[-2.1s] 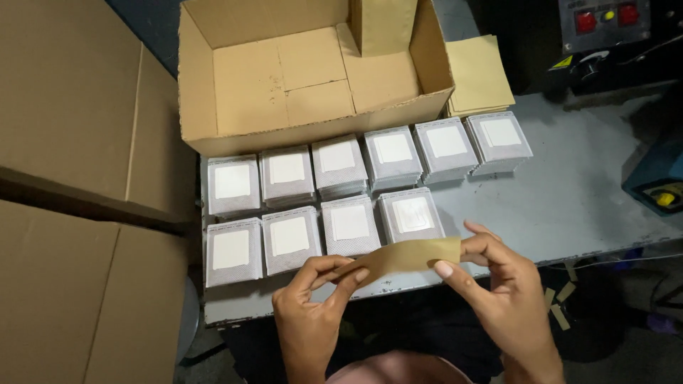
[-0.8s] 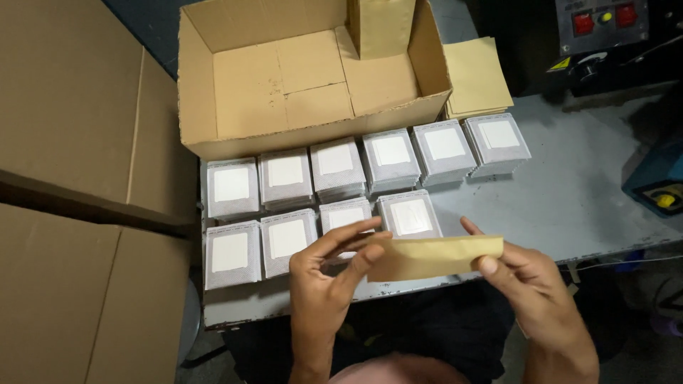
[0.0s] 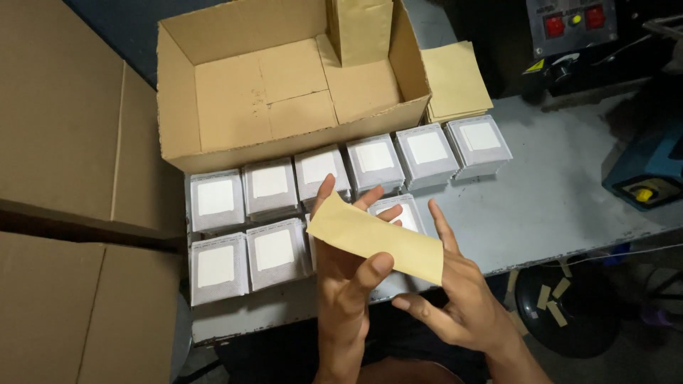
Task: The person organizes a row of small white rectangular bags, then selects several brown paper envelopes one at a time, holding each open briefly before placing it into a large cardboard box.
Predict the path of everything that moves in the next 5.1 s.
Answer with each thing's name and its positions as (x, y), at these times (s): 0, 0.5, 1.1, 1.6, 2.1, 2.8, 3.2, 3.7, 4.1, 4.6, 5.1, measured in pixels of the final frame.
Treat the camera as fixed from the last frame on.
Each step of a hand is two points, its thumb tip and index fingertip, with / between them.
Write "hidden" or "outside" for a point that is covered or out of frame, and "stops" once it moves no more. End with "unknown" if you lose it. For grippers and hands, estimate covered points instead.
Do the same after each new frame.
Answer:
brown paper envelope: (376, 239) (377, 224) (373, 235) (347, 199) (343, 193) (340, 194) (342, 196) (354, 206) (340, 211) (349, 213) (361, 215)
small white bag: (480, 139) (480, 139) (480, 139) (480, 139) (485, 137) (489, 136) (505, 169) (446, 216) (436, 214) (421, 220) hidden
left hand: (384, 260)/(332, 179) (393, 246)/(333, 178) (390, 258)/(333, 190) (347, 203)/(306, 177) (339, 197)/(302, 181) (337, 198)/(300, 182) (334, 196)/(302, 180) (347, 205)/(319, 189) (335, 216)/(296, 192) (347, 217)/(312, 194) (357, 215)/(323, 194)
right hand: (394, 298)/(393, 252) (386, 286)/(390, 253) (385, 289)/(392, 269) (514, 146)/(523, 130) (479, 155)/(510, 133) (482, 156)/(519, 142) (515, 177)/(536, 144) (445, 223)/(452, 219) (441, 217)/(442, 215) (426, 224)/(431, 220) (411, 233)/(406, 191)

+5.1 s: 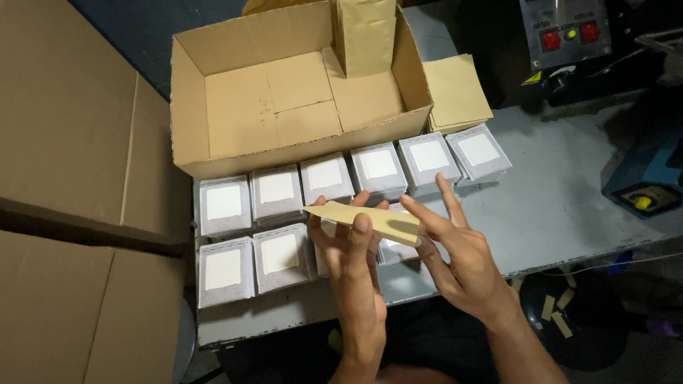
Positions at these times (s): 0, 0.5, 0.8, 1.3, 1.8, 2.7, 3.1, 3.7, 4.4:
brown paper envelope: (365, 220) (415, 203) (435, 199) (382, 192) (400, 213) (374, 30) (370, 35) (375, 36) (370, 38)
left hand: (361, 220)/(328, 201) (362, 220)/(339, 186) (404, 236)/(392, 209) (362, 215)/(352, 193) (369, 205)/(364, 197) (349, 34)/(349, 26) (348, 38)/(343, 28) (353, 46)/(342, 26) (357, 58)/(347, 35)
right hand: (413, 237)/(409, 197) (455, 210)/(475, 163) (447, 187)/(509, 123) (408, 229)/(399, 197) (439, 200)/(427, 183) (410, 19)/(402, 7) (399, 22)/(398, 11) (405, 20)/outside (435, 81)/(465, 58)

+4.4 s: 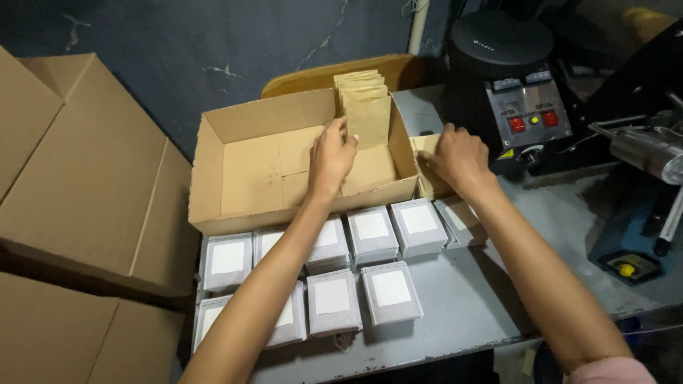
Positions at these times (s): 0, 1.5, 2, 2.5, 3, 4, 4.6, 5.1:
brown paper envelope: (438, 165) (352, 206) (365, 227) (353, 231) (376, 226) (345, 233) stops
left hand: (354, 138)/(346, 119) (329, 232)/(330, 233) (338, 246)/(301, 206) (335, 249)/(311, 217) (367, 268)/(348, 239) (320, 260)/(312, 253) (315, 256)/(317, 255) (313, 253)/(316, 258)
right hand: (424, 155)/(449, 137) (385, 198)/(395, 207) (403, 211)/(388, 225) (386, 224)/(386, 186) (392, 239)/(388, 217) (389, 227)/(390, 216) (384, 227)/(397, 214) (384, 230)/(391, 213)

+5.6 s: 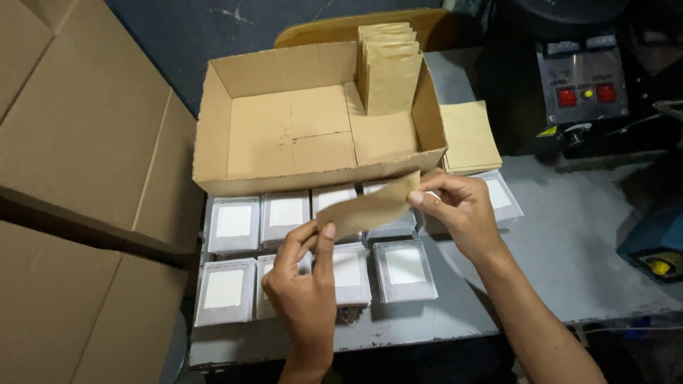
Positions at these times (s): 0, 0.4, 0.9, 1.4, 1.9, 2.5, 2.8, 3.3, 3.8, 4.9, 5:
brown paper envelope: (368, 208) (375, 205) (364, 218) (379, 202) (367, 219) (343, 214) (328, 211) (331, 214) (334, 222) (364, 236) (364, 237)
left hand: (330, 233)/(322, 226) (347, 231)/(334, 231) (324, 223)/(329, 220) (340, 239)/(330, 229) (317, 215)/(326, 205) (356, 219)/(287, 189) (334, 213)/(278, 193) (334, 216)/(282, 195) (336, 222)/(286, 196) (323, 234)/(326, 235) (324, 232)/(329, 238)
right hand: (410, 196)/(412, 200) (401, 210)/(409, 218) (407, 208)/(387, 213) (426, 190)/(429, 210) (412, 205)/(387, 204) (382, 249)/(370, 217) (401, 215)/(391, 208) (491, 207)/(526, 187) (504, 206)/(527, 191) (405, 240)/(425, 229) (405, 242)/(423, 230)

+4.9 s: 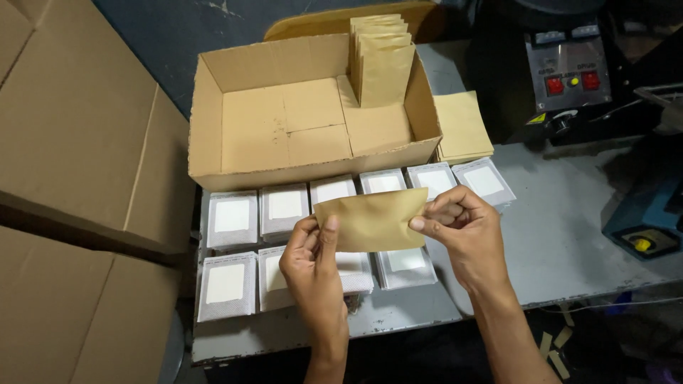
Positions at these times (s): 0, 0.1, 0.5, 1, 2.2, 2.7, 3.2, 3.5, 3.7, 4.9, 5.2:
brown paper envelope: (371, 221) (371, 222) (374, 225) (381, 230) (406, 228) (398, 222) (365, 226) (348, 216) (345, 216) (353, 211) (351, 214)
small white bag: (483, 182) (483, 182) (483, 182) (483, 182) (483, 182) (483, 182) (483, 182) (483, 182) (483, 182) (437, 232) (432, 233)
left hand: (332, 220)/(334, 222) (333, 219)/(336, 225) (336, 222)/(337, 218) (338, 236)/(342, 232) (360, 241)/(355, 215) (349, 238)/(291, 187) (374, 224)/(319, 183) (347, 209)/(300, 183) (347, 210)/(297, 184) (345, 207)/(306, 190) (349, 211)/(306, 190)
right hand: (411, 223)/(430, 212) (411, 226)/(428, 213) (412, 230)/(424, 206) (418, 228)/(420, 231) (455, 230)/(431, 213) (428, 261)/(413, 229) (388, 278)/(383, 233) (449, 236)/(445, 218) (493, 191)/(498, 176) (439, 241)/(456, 234) (433, 239)/(436, 232)

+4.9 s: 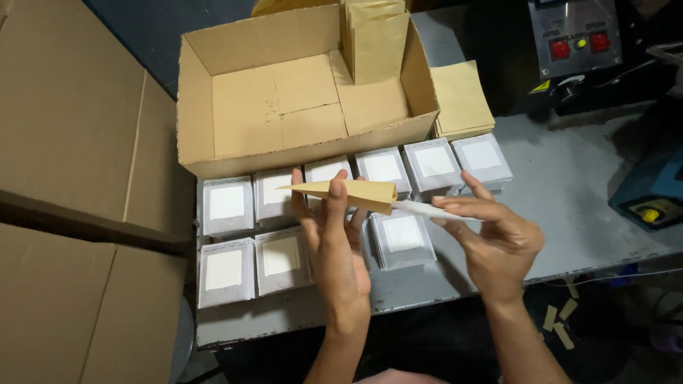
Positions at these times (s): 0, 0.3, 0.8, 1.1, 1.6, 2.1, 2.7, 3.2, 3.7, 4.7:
brown paper envelope: (344, 193) (341, 196) (353, 203) (355, 203) (385, 210) (391, 233) (368, 215) (371, 209) (389, 220) (384, 45)
small white bag: (432, 211) (427, 213) (415, 210) (419, 212) (425, 216) hidden hidden hidden hidden hidden
left hand: (332, 189)/(296, 173) (336, 193)/(295, 173) (353, 200)/(305, 180) (354, 201)/(311, 181) (352, 201)/(353, 177) (363, 204)/(371, 194) (326, 197)/(334, 205) (321, 196)/(320, 203) (360, 197)/(351, 195) (359, 33)/(360, 29)
right hand: (434, 221)/(451, 212) (427, 218)/(430, 211) (414, 216)/(418, 207) (417, 222)/(424, 202) (414, 223)/(433, 179) (404, 225)/(399, 206) (412, 252)/(406, 216) (427, 240)/(420, 224) (430, 210)/(427, 175) (419, 19)/(420, 10)

